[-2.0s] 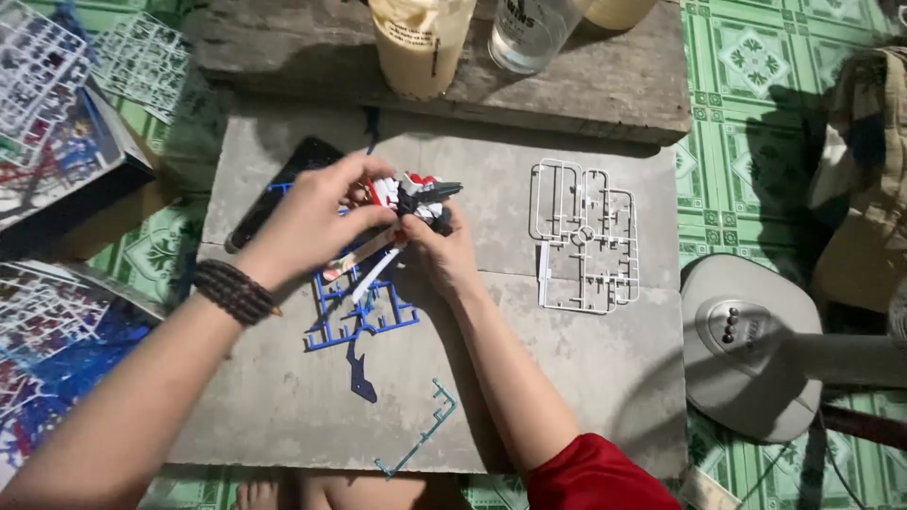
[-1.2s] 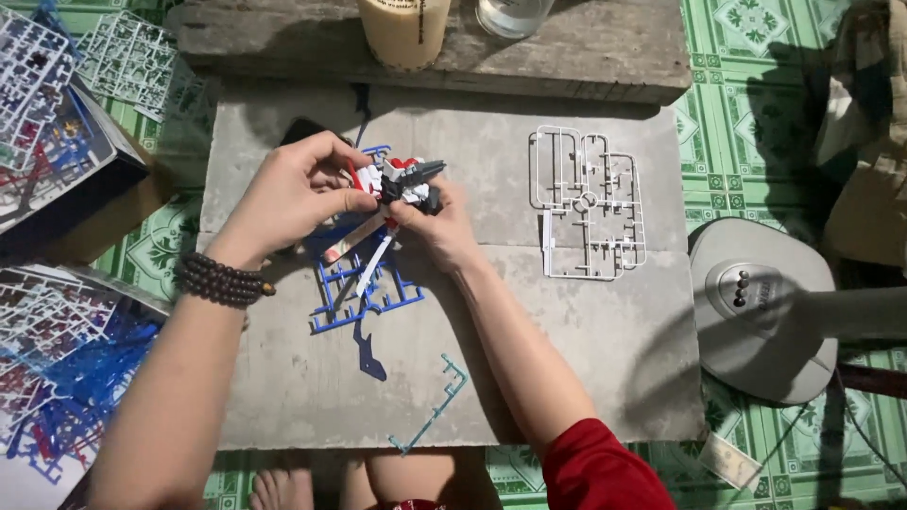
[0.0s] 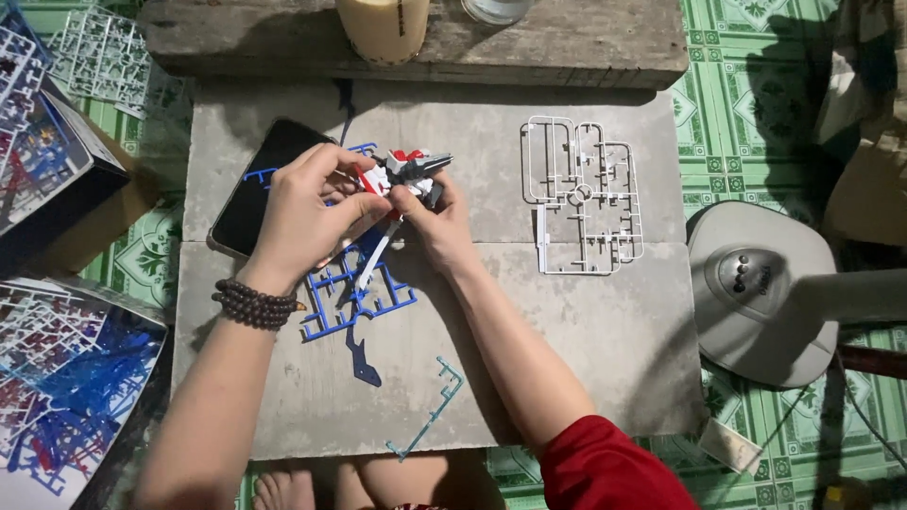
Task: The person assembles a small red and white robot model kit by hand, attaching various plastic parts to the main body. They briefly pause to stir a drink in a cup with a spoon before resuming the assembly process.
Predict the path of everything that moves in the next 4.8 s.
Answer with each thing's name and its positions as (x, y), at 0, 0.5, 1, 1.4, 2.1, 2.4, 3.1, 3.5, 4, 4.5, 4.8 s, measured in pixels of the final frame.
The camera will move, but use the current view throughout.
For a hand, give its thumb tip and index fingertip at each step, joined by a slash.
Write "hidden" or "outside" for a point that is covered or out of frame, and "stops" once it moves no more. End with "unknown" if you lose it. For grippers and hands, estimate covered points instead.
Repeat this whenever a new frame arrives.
red and white robot model: (401, 178) (394, 179) (386, 170) (394, 171) (392, 172) (391, 155) (368, 183) stops
left hand: (388, 204)/(373, 170) (374, 190)/(359, 145) (357, 173)/(357, 161) (367, 171)/(367, 159) (367, 161)/(344, 121) (369, 188)/(353, 138) (325, 166)/(323, 155) (253, 177)/(326, 138) (361, 230)/(352, 148) (367, 199)/(348, 159) (368, 200)/(349, 164)
right hand: (391, 194)/(406, 178) (384, 193)/(395, 178) (387, 184)/(384, 173) (393, 185)/(390, 174) (382, 187)/(441, 112) (401, 160)/(414, 132) (409, 181)/(394, 146) (403, 185)/(394, 139) (387, 192)/(397, 137) (377, 200)/(389, 142) (378, 201)/(389, 144)

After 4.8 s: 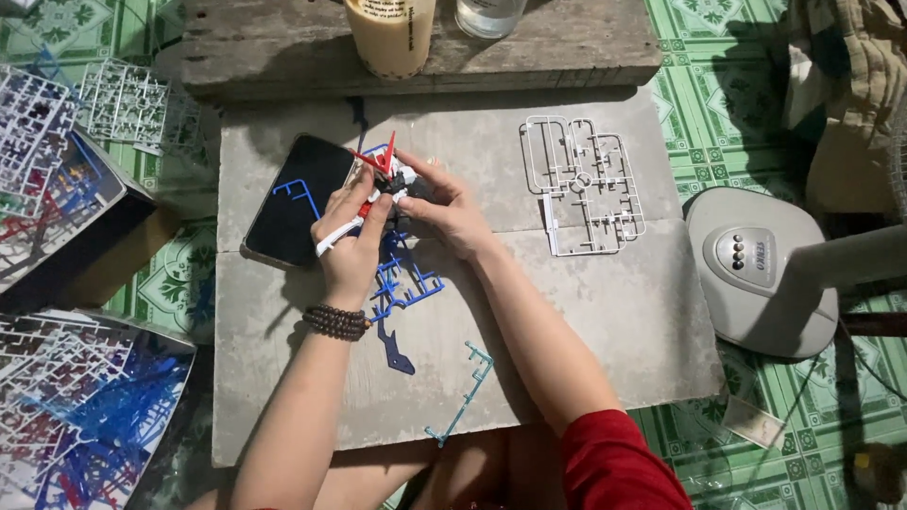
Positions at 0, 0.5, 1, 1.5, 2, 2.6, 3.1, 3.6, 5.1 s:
red and white robot model: (388, 181) (395, 191) (391, 190) (384, 188) (382, 184) (386, 181) (388, 169) (401, 182) (409, 169)
left hand: (391, 200)/(372, 169) (389, 201)/(373, 168) (393, 194)/(340, 153) (382, 189)/(334, 163) (388, 192)/(334, 160) (395, 198)/(335, 148) (387, 201)/(341, 155) (392, 207)/(357, 156) (411, 208)/(384, 170)
right hand: (397, 203)/(403, 152) (402, 212)/(404, 163) (399, 214)/(405, 140) (397, 223)/(408, 148) (399, 216)/(418, 142) (400, 210)/(423, 141) (410, 194)/(415, 167) (415, 192)/(419, 154) (414, 192)/(429, 156)

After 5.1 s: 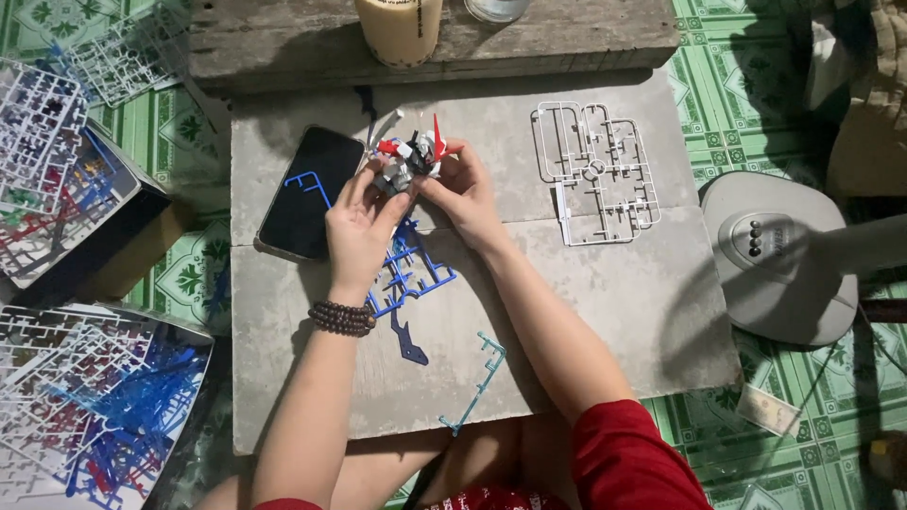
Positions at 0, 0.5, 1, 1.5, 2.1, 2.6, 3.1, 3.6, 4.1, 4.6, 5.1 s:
red and white robot model: (411, 159) (409, 158) (409, 161) (407, 160) (401, 168) (393, 172) (392, 174) (391, 170) (392, 170) (413, 165) (416, 166)
left hand: (413, 198)/(386, 160) (392, 187)/(385, 168) (395, 192)/(389, 171) (392, 189)/(349, 161) (372, 186)/(371, 176) (382, 185)/(367, 170) (382, 181)/(371, 174) (380, 180)/(367, 170) (382, 185)/(369, 165) (361, 182)/(374, 163) (395, 189)/(388, 148)
right hand: (416, 182)/(432, 146) (430, 167)/(431, 140) (427, 171)/(425, 146) (437, 171)/(430, 136) (432, 167)/(428, 164) (415, 180)/(414, 155) (427, 165)/(415, 190) (405, 187)/(410, 137) (400, 191)/(419, 120) (422, 178)/(428, 142) (431, 170)/(428, 146)

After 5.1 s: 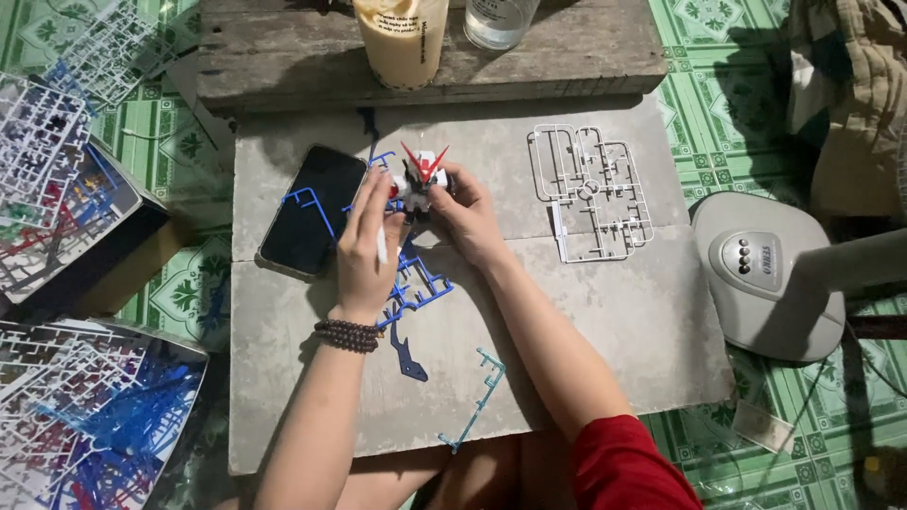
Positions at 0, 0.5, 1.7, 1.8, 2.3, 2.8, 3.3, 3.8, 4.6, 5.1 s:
red and white robot model: (418, 187) (413, 195) (406, 200) (406, 199) (396, 201) (395, 195) (394, 193) (389, 192) (401, 198) (404, 196)
left hand: (398, 211)/(392, 171) (382, 204)/(394, 198) (391, 207)/(387, 207) (389, 206)/(383, 203) (375, 203)/(372, 200) (361, 204)/(366, 186) (395, 211)/(372, 182) (391, 207)/(364, 182) (405, 214)/(377, 192) (407, 215)/(382, 195)
right hand: (432, 191)/(430, 167) (425, 199)/(422, 171) (415, 208)/(416, 182) (422, 202)/(416, 179) (430, 192)/(414, 186) (433, 192)/(418, 184) (431, 192)/(419, 180) (413, 206)/(425, 178) (422, 200)/(427, 173) (421, 200)/(426, 174)

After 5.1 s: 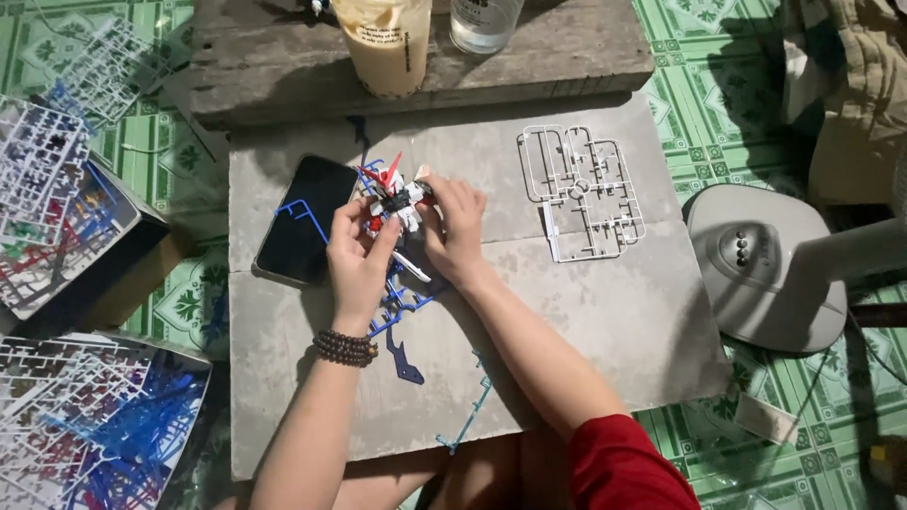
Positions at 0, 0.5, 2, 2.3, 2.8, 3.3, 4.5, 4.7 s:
red and white robot model: (395, 201) (396, 199) (408, 198) (408, 201) (408, 201) (404, 203) (410, 197) (414, 193)
left hand: (399, 219)/(374, 200) (393, 218)/(372, 192) (366, 212)/(393, 233) (369, 211)/(396, 235) (370, 213)/(395, 233) (360, 212)/(381, 223) (370, 208)/(389, 221) (374, 203)/(394, 219)
right hand: (413, 205)/(417, 178) (412, 200)/(419, 171) (426, 199)/(435, 170) (427, 198)/(436, 170) (430, 198)/(438, 170) (424, 212)/(431, 180) (422, 214)/(437, 170) (425, 209)/(441, 167)

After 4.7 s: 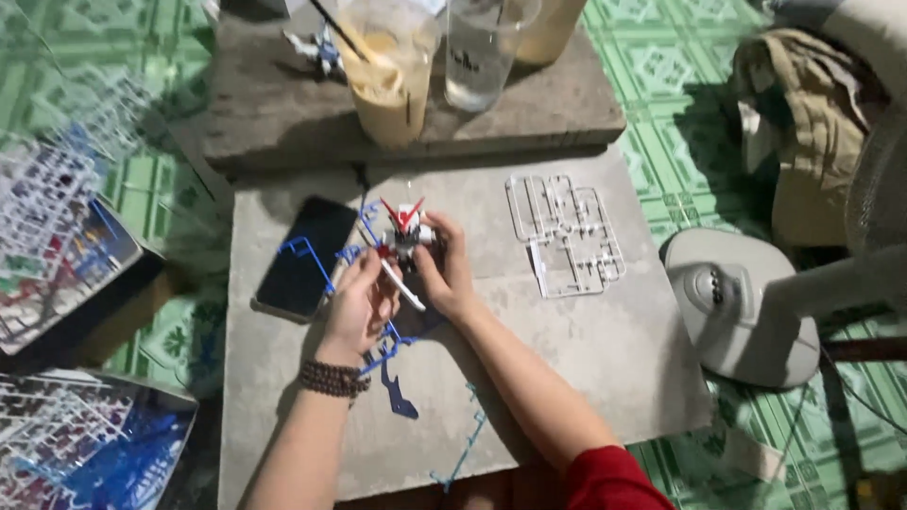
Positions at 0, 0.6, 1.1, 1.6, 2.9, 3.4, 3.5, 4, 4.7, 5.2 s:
red and white robot model: (405, 237) (399, 234) (407, 235) (406, 237) (401, 240) (393, 244) (388, 243) (389, 241) (388, 243) (394, 238)
left hand: (369, 246)/(387, 261) (366, 241)/(381, 286) (372, 249)/(393, 264) (371, 247)/(386, 265) (378, 253)/(366, 236) (381, 253)/(376, 241) (377, 250)/(376, 241) (382, 252)/(373, 240) (380, 254)/(368, 239) (363, 251)/(364, 237)
right hand: (416, 252)/(430, 213) (412, 247)/(415, 208) (409, 247)/(417, 211) (407, 248)/(415, 209) (402, 250)/(411, 211) (418, 242)/(407, 222) (426, 236)/(404, 222) (420, 234)/(407, 236) (417, 235)/(404, 233) (427, 230)/(411, 226)

